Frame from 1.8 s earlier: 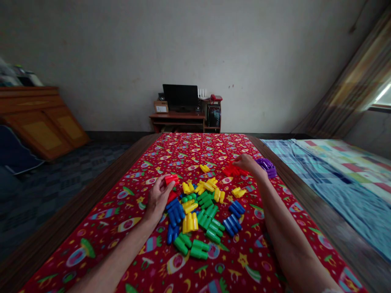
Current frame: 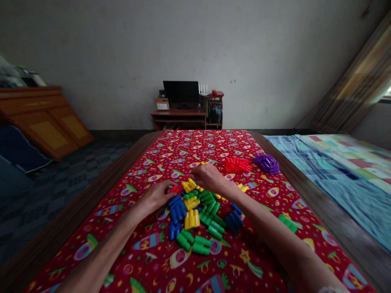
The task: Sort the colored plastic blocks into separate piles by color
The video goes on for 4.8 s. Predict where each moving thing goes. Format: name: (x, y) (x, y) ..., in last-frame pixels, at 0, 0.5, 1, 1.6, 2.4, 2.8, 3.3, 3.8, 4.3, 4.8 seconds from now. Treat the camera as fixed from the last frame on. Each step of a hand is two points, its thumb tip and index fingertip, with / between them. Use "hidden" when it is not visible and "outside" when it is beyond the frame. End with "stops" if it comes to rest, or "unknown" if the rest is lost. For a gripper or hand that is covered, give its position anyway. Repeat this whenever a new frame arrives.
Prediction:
red plastic block: (175, 190) (200, 159) (234, 165) hidden hidden hidden hidden hidden hidden hidden
green plastic block: (290, 222) (290, 222) (290, 222) (290, 222) (282, 186) (288, 196) stops
green plastic block: (207, 199) (207, 199) (207, 199) (207, 199) (207, 199) (207, 199) (252, 170) (281, 185) (281, 185) hidden
green plastic block: hidden hidden hidden hidden hidden hidden (210, 191) (210, 191) (209, 191) (262, 169)
left hand: (176, 192)/(175, 188) (177, 178)/(176, 175) (170, 183)/(174, 181) stops
right hand: (192, 177)/(195, 181) (202, 163)/(204, 166) (242, 160)/(242, 165) (255, 123)/(251, 133) (275, 187)/(275, 178) (213, 201)/(207, 198) (255, 172)/(247, 168) (279, 175)/(276, 174) (210, 199)/(208, 192) (263, 173)/(260, 164)

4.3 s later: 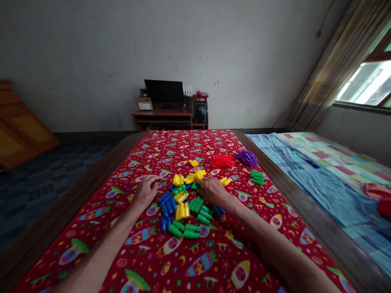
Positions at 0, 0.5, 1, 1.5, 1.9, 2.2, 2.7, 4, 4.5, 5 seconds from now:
green plastic block: (197, 186) (243, 163) (250, 177) hidden hidden hidden hidden hidden hidden hidden
green plastic block: (195, 206) (195, 206) (195, 206) (196, 205) (195, 194) (199, 192) (259, 166) hidden hidden hidden
green plastic block: hidden hidden hidden (178, 190) (178, 190) (187, 192) (182, 189) (245, 177) hidden hidden
left hand: (157, 182)/(162, 182) (157, 182)/(162, 181) (157, 182)/(162, 181) (157, 182)/(163, 182) (162, 177)/(168, 176) (191, 192)/(187, 194) (188, 189)/(185, 191) (180, 186)/(186, 185) (169, 184)/(175, 179) (169, 185)/(176, 181)
right hand: (198, 193)/(196, 187) (243, 166)/(241, 159) (241, 165)/(236, 161) (195, 216)/(189, 201) (194, 200)/(187, 186) (194, 198)/(190, 188) (257, 160)/(255, 160) (243, 179)/(246, 183) (239, 178)/(237, 182) (206, 226)/(197, 216)

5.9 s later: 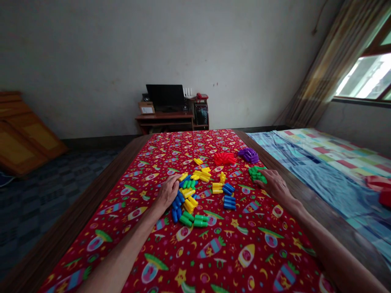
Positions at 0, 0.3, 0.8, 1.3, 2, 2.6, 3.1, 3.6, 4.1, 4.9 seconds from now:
blue plastic block: (230, 203) (229, 204) (201, 212) (203, 210) stops
blue plastic block: (229, 190) (227, 190) (198, 196) stops
yellow plastic block: (222, 177) (222, 177) (222, 177) (211, 173) (231, 174) (231, 174) (231, 174) hidden hidden hidden
yellow plastic block: (218, 188) (218, 188) (198, 177) (203, 172) (199, 176) (210, 180) (205, 184) (228, 179) hidden hidden
yellow plastic block: (198, 161) (198, 161) (198, 161) (198, 161) (198, 161) (198, 161) (198, 161) (198, 161) (195, 163) (224, 173)
right hand: (256, 179)/(256, 172) (227, 201)/(226, 180) (193, 199)/(189, 184) (209, 174)/(212, 179) (196, 181)/(194, 175) (219, 178)/(218, 180) (206, 187)/(202, 184) (227, 176)/(222, 171) (196, 166)/(192, 165) (220, 174)/(222, 173)

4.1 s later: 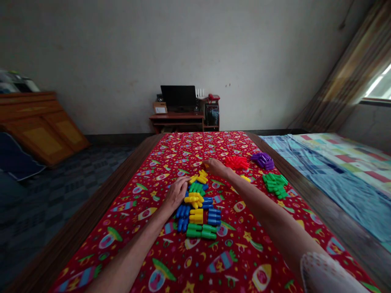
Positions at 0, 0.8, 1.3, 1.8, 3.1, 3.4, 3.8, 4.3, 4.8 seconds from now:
yellow plastic block: (206, 165) (236, 178) (238, 181) hidden hidden hidden hidden hidden hidden
yellow plastic block: (203, 173) (203, 173) hidden hidden (247, 179) hidden hidden hidden hidden
yellow plastic block: (202, 180) (202, 180) (202, 180) (202, 180) hidden (232, 181) (236, 181) hidden hidden
yellow plastic block: (193, 179) (193, 179) (193, 179) (193, 179) (193, 179) (193, 179) (194, 178) (212, 170) (253, 175)
right hand: (206, 169)/(203, 167) (232, 179)/(234, 178) (203, 182)/(192, 181) unknown

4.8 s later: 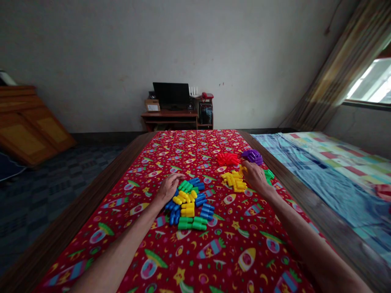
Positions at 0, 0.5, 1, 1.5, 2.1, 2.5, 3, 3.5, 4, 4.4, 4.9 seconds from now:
yellow plastic block: (243, 170) (244, 176) (242, 178) hidden hidden hidden hidden hidden hidden hidden hidden
yellow plastic block: (192, 195) (192, 195) (192, 195) (183, 198) (235, 178) (237, 177) hidden hidden hidden hidden hidden
yellow plastic block: (178, 199) (178, 199) (178, 199) (178, 199) (178, 199) (186, 199) (202, 182) (230, 179) hidden hidden hidden
yellow plastic block: (188, 210) (188, 210) (188, 210) (188, 210) (188, 210) (188, 210) (188, 210) (189, 201) (193, 191) (223, 171) (231, 180)
left hand: (177, 181)/(184, 178) (178, 181)/(185, 179) (178, 180)/(185, 179) (177, 181)/(184, 179) (191, 193)/(193, 187) (184, 205)/(193, 197) (201, 184)/(201, 176) (182, 209)/(190, 198) (189, 187)/(190, 189) (183, 193)/(187, 188) (184, 195)/(185, 190)
right hand: (245, 170)/(242, 169) (246, 172)/(247, 179) (244, 173)/(240, 174) (184, 205)/(180, 202) (234, 173)/(232, 173) (234, 164)/(232, 168) (201, 190)/(197, 180) (230, 177)/(229, 175) (214, 183)/(212, 185) (226, 172)/(220, 170) (240, 178)/(226, 177)

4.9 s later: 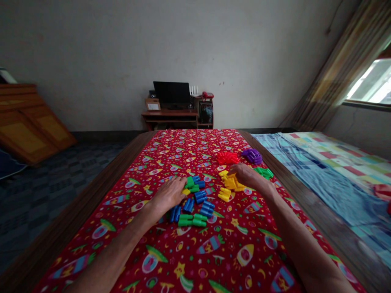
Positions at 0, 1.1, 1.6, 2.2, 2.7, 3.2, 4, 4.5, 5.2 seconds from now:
yellow plastic block: (186, 192) (203, 180) (235, 173) (235, 173) (235, 173) hidden hidden hidden hidden
left hand: (184, 193)/(185, 188) (197, 181)/(197, 172) (198, 200)/(203, 194) stops
right hand: (240, 176)/(226, 176) (210, 182)/(209, 185) (241, 168)/(243, 174) (253, 177)/(244, 173) (245, 179)/(238, 177) (246, 182)/(233, 171) (245, 181)/(234, 171) (249, 174)/(238, 170) (247, 174)/(235, 170)

